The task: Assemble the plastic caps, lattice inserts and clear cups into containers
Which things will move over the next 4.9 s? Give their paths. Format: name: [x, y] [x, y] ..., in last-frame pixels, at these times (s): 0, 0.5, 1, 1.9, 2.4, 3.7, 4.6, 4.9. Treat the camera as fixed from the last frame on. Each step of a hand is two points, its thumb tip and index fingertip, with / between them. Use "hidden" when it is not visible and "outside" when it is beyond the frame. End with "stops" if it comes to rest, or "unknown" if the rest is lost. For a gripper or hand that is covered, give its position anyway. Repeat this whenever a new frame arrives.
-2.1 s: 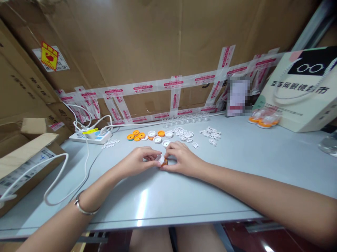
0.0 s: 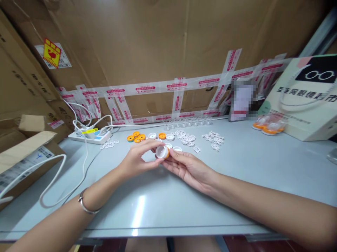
white plastic cap: [162, 152] [164, 156] [164, 154] [164, 159] [164, 153] [159, 149] stops
left hand: [162, 159]/[166, 146] [164, 163]/[168, 153] [166, 160]/[165, 149] [164, 163]/[167, 158] [163, 159]/[166, 147] stops

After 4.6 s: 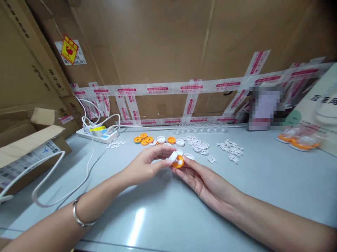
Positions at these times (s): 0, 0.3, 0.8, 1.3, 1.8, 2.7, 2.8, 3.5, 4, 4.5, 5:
orange plastic cap: [179, 162] [179, 162] [180, 157] [175, 143] [173, 137] [176, 143] [176, 143] [174, 143] [175, 144] [175, 146] [175, 149]
white plastic cap: [173, 157] [174, 157] [175, 150] [171, 135] [171, 130] [173, 134] [173, 134] [172, 135] [173, 136] [172, 139] [173, 142]
left hand: [172, 162]/[178, 153] [173, 162]/[179, 152] [176, 157]/[182, 144] [169, 142]/[177, 130] [170, 137]/[178, 125] [169, 142]/[180, 128] [169, 142]/[180, 128] [169, 142]/[177, 129] [170, 142]/[177, 131] [170, 146]/[176, 133] [168, 151]/[177, 136]
right hand: [181, 157]/[176, 156] [182, 156]/[176, 155] [185, 150]/[178, 150] [181, 134]/[175, 134] [180, 129]/[171, 128] [184, 134]/[172, 132] [185, 134]/[171, 132] [183, 134]/[170, 131] [184, 136]/[172, 132] [181, 136]/[170, 135] [180, 137]/[168, 138]

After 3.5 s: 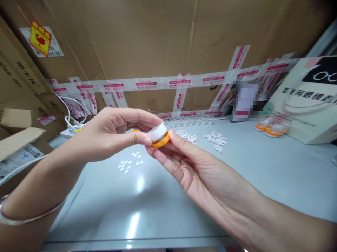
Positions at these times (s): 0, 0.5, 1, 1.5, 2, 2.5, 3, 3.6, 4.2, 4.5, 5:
orange plastic cap: [161, 140] [161, 141] [161, 143] [162, 145] hidden hidden hidden [161, 170] stops
white plastic cap: [157, 132] [158, 133] [158, 136] [159, 139] [162, 157] [162, 165] stops
white lattice insert frame: hidden hidden hidden hidden hidden hidden [207, 133] [161, 139] [143, 135] [145, 136] [147, 138]
left hand: [156, 139]/[163, 126] [156, 139]/[164, 128] [157, 143]/[163, 130] [156, 148]/[164, 133] [165, 165]/[168, 157] [160, 172]/[165, 171] [167, 168]/[170, 150] [163, 141]/[165, 136] [143, 132]/[146, 133] [145, 134]/[147, 134] [148, 137]/[149, 135]
right hand: [168, 130]/[157, 128] [169, 132]/[158, 130] [168, 133]/[157, 133] [167, 134]/[156, 135] [166, 154]/[163, 158] [204, 129]/[207, 132] [205, 131]/[204, 132] [161, 153]/[169, 149] [181, 124]/[178, 126] [174, 135]/[170, 135] [171, 128]/[171, 130]

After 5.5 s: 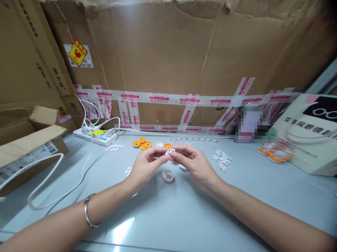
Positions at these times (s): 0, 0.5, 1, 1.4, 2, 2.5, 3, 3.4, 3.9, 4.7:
white lattice insert frame: [168, 153] [170, 156] [169, 155] [170, 157] [169, 157] [169, 156] [170, 155] [172, 157] [177, 158] [176, 159]
round white lattice insert: [171, 151] [171, 154] [171, 155] [173, 156] [171, 157] [171, 156] [171, 155] [173, 157] [178, 158] [177, 159]
round white lattice insert: [205, 166] [205, 166] [205, 166] [205, 166] [205, 166] [204, 166] [204, 165] [204, 165] [195, 155] [181, 157]
left hand: [170, 156]/[169, 152] [170, 161]/[173, 156] [170, 162]/[172, 153] [173, 161]/[174, 154] [172, 160]/[174, 153] [174, 163]/[177, 156] [168, 160]/[172, 154] [170, 161]/[172, 155] [177, 162]/[178, 156] [176, 164]/[178, 157]
right hand: [171, 153]/[171, 151] [173, 154]/[172, 152] [174, 154]/[174, 152] [173, 156]/[174, 149] [174, 157]/[173, 150] [172, 158]/[173, 155] [176, 150]/[174, 149] [201, 168]/[206, 165] [194, 159]/[192, 154] [182, 162]/[177, 155]

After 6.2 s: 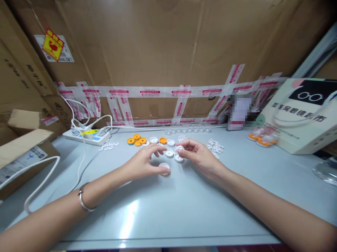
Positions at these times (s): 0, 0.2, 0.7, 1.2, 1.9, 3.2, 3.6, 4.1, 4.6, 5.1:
orange plastic cap: [165, 174] hidden hidden hidden hidden hidden hidden [166, 162] [165, 155] [167, 155]
white plastic cap: [164, 168] [163, 169] [167, 165] [168, 165] [167, 165] [167, 165] [168, 165] [167, 158] [164, 150] [166, 151]
white lattice insert frame: [180, 149] [176, 152] [169, 160] [168, 163] [168, 162] [168, 161] [168, 161] [168, 151] [166, 144] [169, 144]
round white lattice insert: [180, 149] [177, 152] [169, 160] [168, 163] [168, 162] hidden hidden [168, 151] [166, 143] [169, 142]
round white lattice insert: [180, 150] [176, 153] [169, 161] [168, 163] [168, 163] hidden hidden hidden hidden hidden
clear plastic cup: hidden hidden hidden hidden hidden [169, 158] [169, 159] [169, 149] [166, 142] [169, 141]
left hand: [169, 172]/[170, 154] [167, 177]/[164, 164] [171, 171]/[168, 161] [170, 172]/[169, 163] [171, 170]/[170, 164] [170, 172]/[168, 157] [171, 173]/[169, 160] [171, 159]/[164, 150] [164, 149]/[168, 148] [165, 151]/[168, 148]
right hand: [176, 151]/[177, 147] [175, 152]/[171, 146] [169, 161]/[166, 158] [169, 164]/[166, 163] [169, 165]/[166, 160] [168, 164]/[167, 156] [169, 166]/[165, 159] [170, 150]/[172, 146] [165, 142]/[161, 135] [172, 136]/[169, 134]

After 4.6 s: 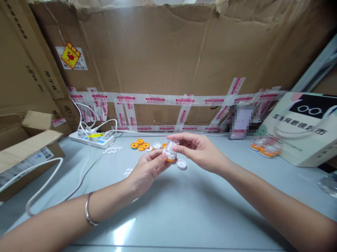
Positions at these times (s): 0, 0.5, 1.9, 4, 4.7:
small white plastic gear: hidden hidden hidden [149, 149] [176, 177]
left hand: [169, 154]/[173, 153] [171, 156]/[173, 153] [174, 161]/[165, 155] [144, 148]/[148, 151] [167, 161]/[168, 159]
right hand: [171, 147]/[166, 140] [178, 142]/[175, 140] [171, 152]/[177, 148] unknown

